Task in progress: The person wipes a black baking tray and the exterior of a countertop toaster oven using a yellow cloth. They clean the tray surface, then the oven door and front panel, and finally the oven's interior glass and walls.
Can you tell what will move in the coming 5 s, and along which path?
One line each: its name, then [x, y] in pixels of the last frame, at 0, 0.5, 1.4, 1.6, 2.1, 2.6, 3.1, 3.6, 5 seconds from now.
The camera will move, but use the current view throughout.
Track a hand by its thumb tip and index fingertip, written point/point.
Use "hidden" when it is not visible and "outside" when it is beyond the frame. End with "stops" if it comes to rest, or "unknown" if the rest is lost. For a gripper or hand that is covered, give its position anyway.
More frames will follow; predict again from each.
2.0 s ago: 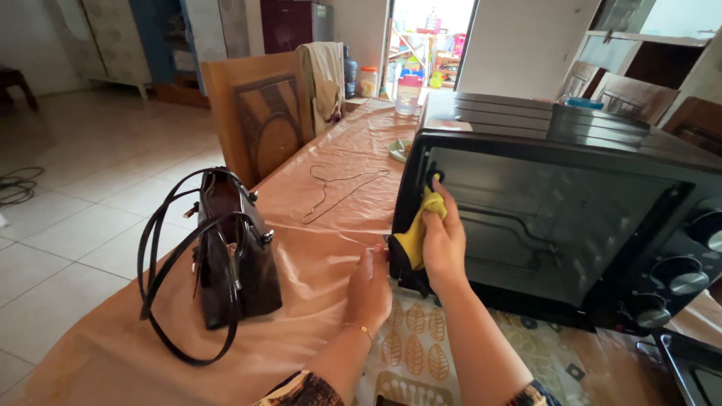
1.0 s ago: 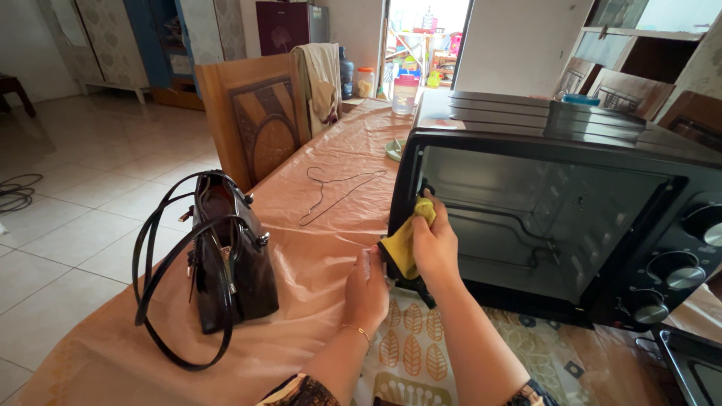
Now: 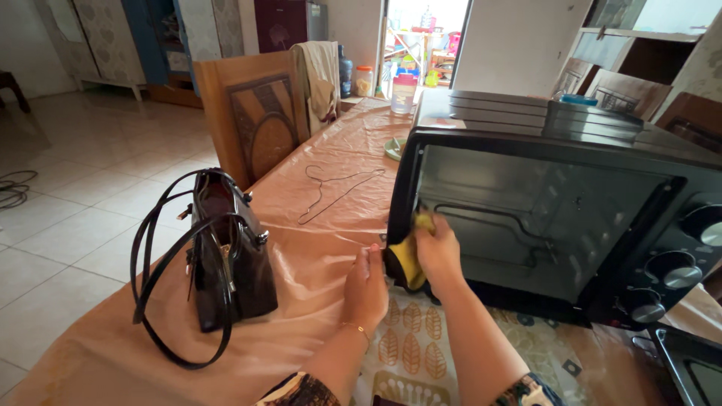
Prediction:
yellow cloth with black backing: [408, 253] [410, 259] [404, 262] [412, 249] [408, 252] [409, 258] [413, 217] [422, 244] [576, 241]
right hand: [423, 227]/[429, 208] [419, 233]/[424, 235] [416, 237]/[421, 231] [424, 224]/[426, 224] [424, 227]/[427, 217] [427, 228]/[433, 217] [422, 192]/[427, 169] [427, 221]/[422, 203] [562, 272]/[571, 262]

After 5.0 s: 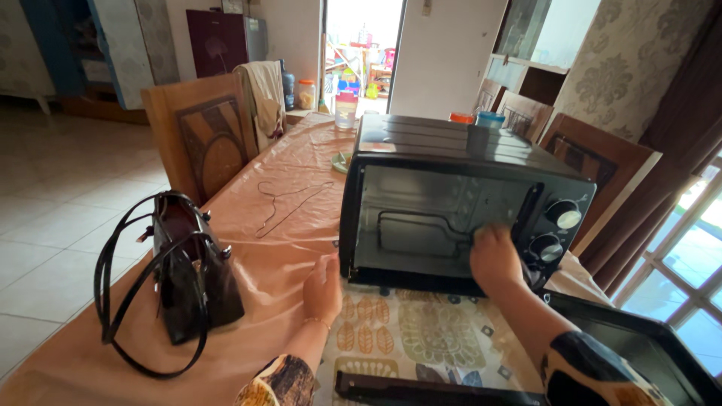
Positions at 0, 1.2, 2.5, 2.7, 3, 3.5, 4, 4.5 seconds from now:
yellow cloth with black backing: [485, 232] [496, 194] [471, 255] [461, 245] [466, 248] [370, 262] [468, 267] [370, 254]
right hand: [477, 257]/[483, 249] [492, 224]/[495, 207] [470, 271]/[472, 270] [462, 264]/[467, 265] [466, 277]/[465, 274] [375, 280]/[363, 263] [455, 281]/[463, 269] [373, 275]/[368, 254]

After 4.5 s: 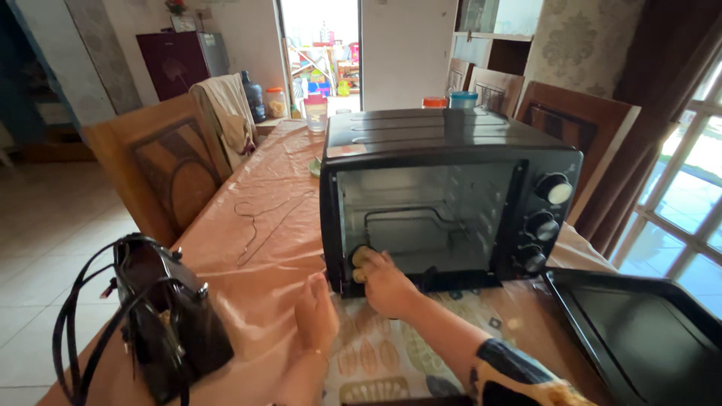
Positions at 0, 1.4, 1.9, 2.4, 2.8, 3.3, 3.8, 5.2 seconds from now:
yellow cloth with black backing: [360, 263] [344, 256] [348, 265] [344, 266] [344, 275] [346, 260] [341, 249] [347, 254]
left hand: [320, 275]/[322, 271] [321, 272]/[325, 274] [322, 273]/[329, 277] [322, 272]/[328, 275] [321, 272]/[325, 274] [318, 272]/[325, 276] [317, 273]/[325, 276] [323, 243]/[319, 233]
right hand: [366, 285]/[357, 263] [348, 236]/[339, 237] [350, 242]/[343, 242] [344, 242]/[340, 239] [339, 257]/[337, 246] [347, 245]/[342, 230] [347, 239]/[345, 219] [350, 241]/[348, 218]

